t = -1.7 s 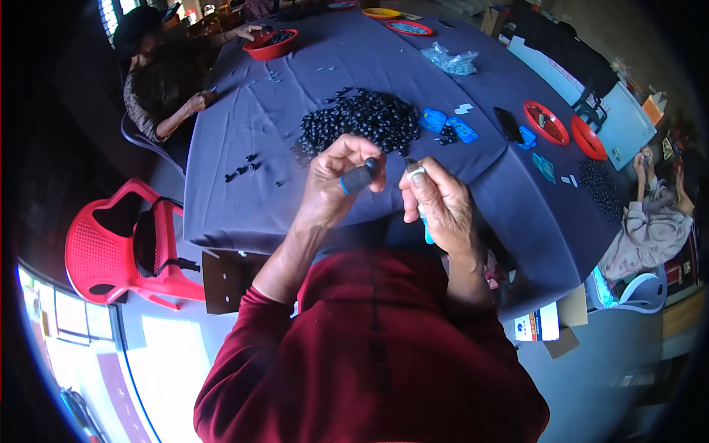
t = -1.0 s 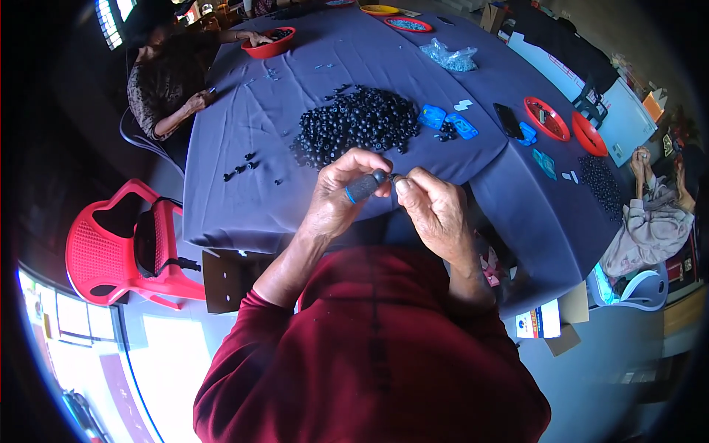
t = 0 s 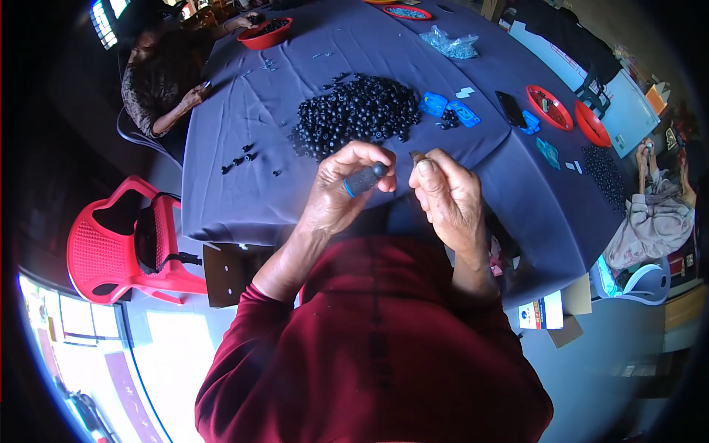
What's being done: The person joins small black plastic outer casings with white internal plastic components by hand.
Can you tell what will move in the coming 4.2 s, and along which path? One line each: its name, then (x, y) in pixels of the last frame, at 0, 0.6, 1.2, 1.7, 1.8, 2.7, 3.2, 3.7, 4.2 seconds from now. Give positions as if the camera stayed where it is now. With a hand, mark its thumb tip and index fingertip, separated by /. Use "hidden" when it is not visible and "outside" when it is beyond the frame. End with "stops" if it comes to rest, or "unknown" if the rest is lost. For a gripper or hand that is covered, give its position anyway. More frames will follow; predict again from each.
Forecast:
small knife with blue and white handle: (422, 164) (413, 170) (405, 177) (405, 176) (404, 177) (419, 169) (418, 166) (416, 173) (416, 174)
left hand: (376, 174)/(384, 160) (381, 182)/(390, 169) (381, 179)/(391, 165) (382, 178)/(391, 163) (383, 178)/(391, 164) (383, 185)/(395, 167) (369, 175)/(389, 157) (387, 183)/(394, 166) (388, 185)/(395, 169)
right hand: (422, 162)/(415, 184) (393, 179)/(400, 181) (406, 181)/(407, 188) (403, 179)/(405, 187) (404, 180)/(405, 187) (405, 172)/(409, 184) (400, 173)/(405, 180) (403, 175)/(405, 185) (398, 181)/(404, 188)

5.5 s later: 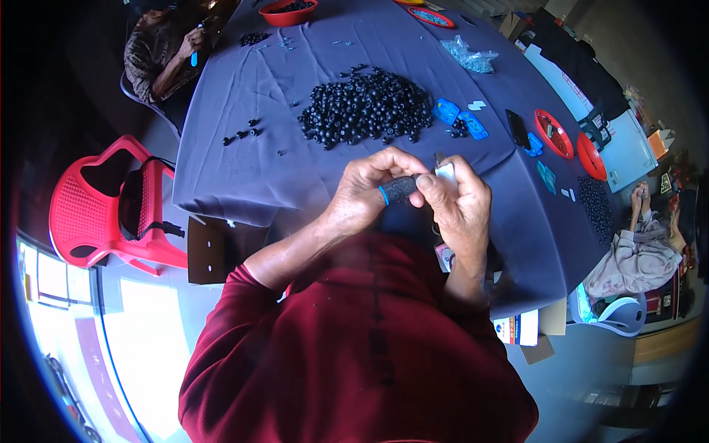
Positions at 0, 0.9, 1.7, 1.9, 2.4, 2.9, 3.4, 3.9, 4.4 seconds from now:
small knife with blue and white handle: (445, 174) (436, 172) (421, 177) (421, 177) (413, 181) (423, 177) (438, 176) (434, 173) (441, 176)
small black plastic casing: (418, 179) (402, 165) (400, 162) (401, 162) (405, 165) (402, 168) (412, 180) stops
left hand: (412, 182)/(418, 169) (387, 171)/(411, 157) (389, 171)/(408, 157) (388, 172)/(406, 157) (394, 175)/(409, 159) (386, 175)/(409, 165) (414, 193)/(419, 174) (412, 189)/(416, 170) (411, 188)/(417, 172)
right hand: (424, 175)/(433, 180) (438, 166)/(426, 182) (423, 176)/(417, 188) (423, 176)/(415, 188) (412, 182)/(411, 193) (427, 177)/(417, 189) (425, 169)/(424, 174) (421, 167)/(420, 170) (429, 170)/(426, 170)

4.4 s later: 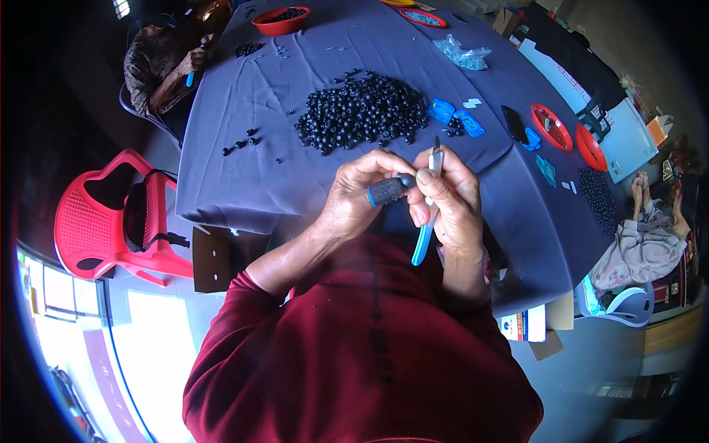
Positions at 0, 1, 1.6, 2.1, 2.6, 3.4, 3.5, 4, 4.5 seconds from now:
small knife with blue and white handle: (434, 175) (415, 170) (408, 170) (416, 162) (412, 167) (404, 167) (404, 166) (397, 174) (419, 170)
small black plastic casing: hidden hidden hidden (350, 127) (380, 148) (387, 155) (387, 155) (389, 166) (390, 169)
left hand: (404, 189)/(409, 172) (261, 134)/(257, 125) (297, 121)/(299, 115) (339, 127)/(355, 111) (371, 147)/(386, 138) (374, 163)/(389, 149) (375, 161)/(389, 149) (383, 168)/(389, 153) (376, 175)/(395, 164)
right hand: (421, 170)/(419, 170) (397, 172)/(402, 180) (391, 172)/(397, 179) (417, 163)/(404, 172) (416, 165)/(406, 180) (405, 166)/(400, 174) (406, 166)/(400, 175) (398, 177)/(404, 186) (410, 173)/(406, 185)

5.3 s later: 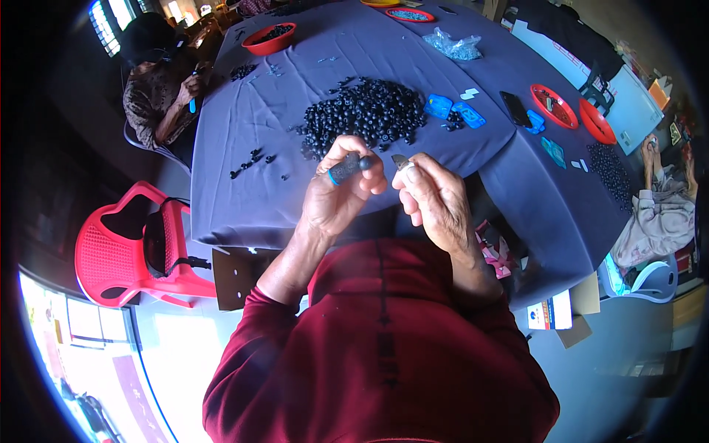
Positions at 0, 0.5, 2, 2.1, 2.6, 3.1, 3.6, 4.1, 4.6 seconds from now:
small knife with blue and white handle: (407, 168) (398, 171) (415, 165) (413, 169) (406, 167) (387, 168) (387, 168) (387, 164) (398, 171)
small black plastic casing: (366, 163) (373, 162) (383, 176) (386, 178) (374, 164) hidden hidden hidden hidden
left hand: (339, 161)/(365, 147) (357, 171)/(374, 157) (367, 183)/(390, 170) (372, 185)/(391, 172) (355, 165)/(367, 154) (250, 152)/(248, 152) (306, 163)/(311, 154) (314, 147)/(313, 141) (363, 162)/(374, 154)
right hand: (412, 166)/(402, 186) (401, 171)/(397, 187) (413, 164)/(406, 184) (401, 171)/(405, 184) (392, 174)/(400, 180) (378, 175)/(388, 184) (377, 176)/(389, 187) (382, 167)/(386, 181) (395, 174)/(396, 189)

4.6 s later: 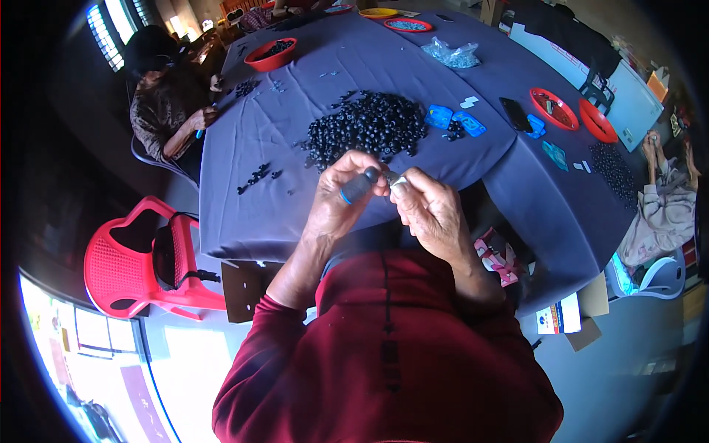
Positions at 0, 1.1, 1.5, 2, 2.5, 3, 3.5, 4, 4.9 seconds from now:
small knife with blue and white handle: (399, 183) (392, 195) (417, 176) (411, 183) (408, 183) (402, 183) (395, 187) (393, 187) (388, 191)
small black plastic casing: (372, 174) (385, 189) (381, 192) (386, 195) (368, 184) (367, 177) (375, 180) stops
left hand: (365, 176)/(375, 167) (386, 197)/(388, 183) (379, 200)/(386, 185) (387, 208)/(393, 191) (341, 184)/(372, 168) (355, 184)/(374, 173) (366, 185)/(380, 172) (370, 188)/(382, 176) (371, 192)/(382, 178)
right hand: (396, 187)/(398, 200) (388, 200)/(401, 206) (413, 179)/(412, 197) (395, 195)/(407, 198) (403, 189)/(402, 193) (398, 186)/(398, 198) (395, 191)/(397, 199) stops

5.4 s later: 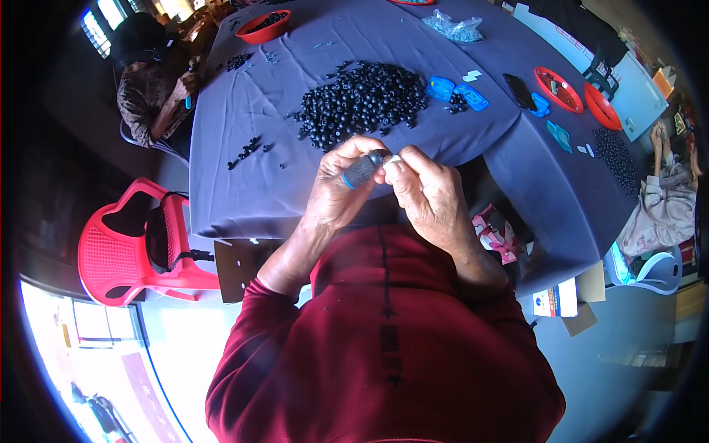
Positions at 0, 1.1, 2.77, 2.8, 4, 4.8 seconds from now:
small knife with blue and white handle: (392, 161) (379, 163) (388, 169) (383, 175) (407, 159) (411, 155)
left hand: (363, 168)/(381, 152) (307, 135)/(296, 131) (378, 168)/(382, 155) (378, 168)/(382, 156) (362, 169)/(381, 149) (365, 160)/(376, 143)

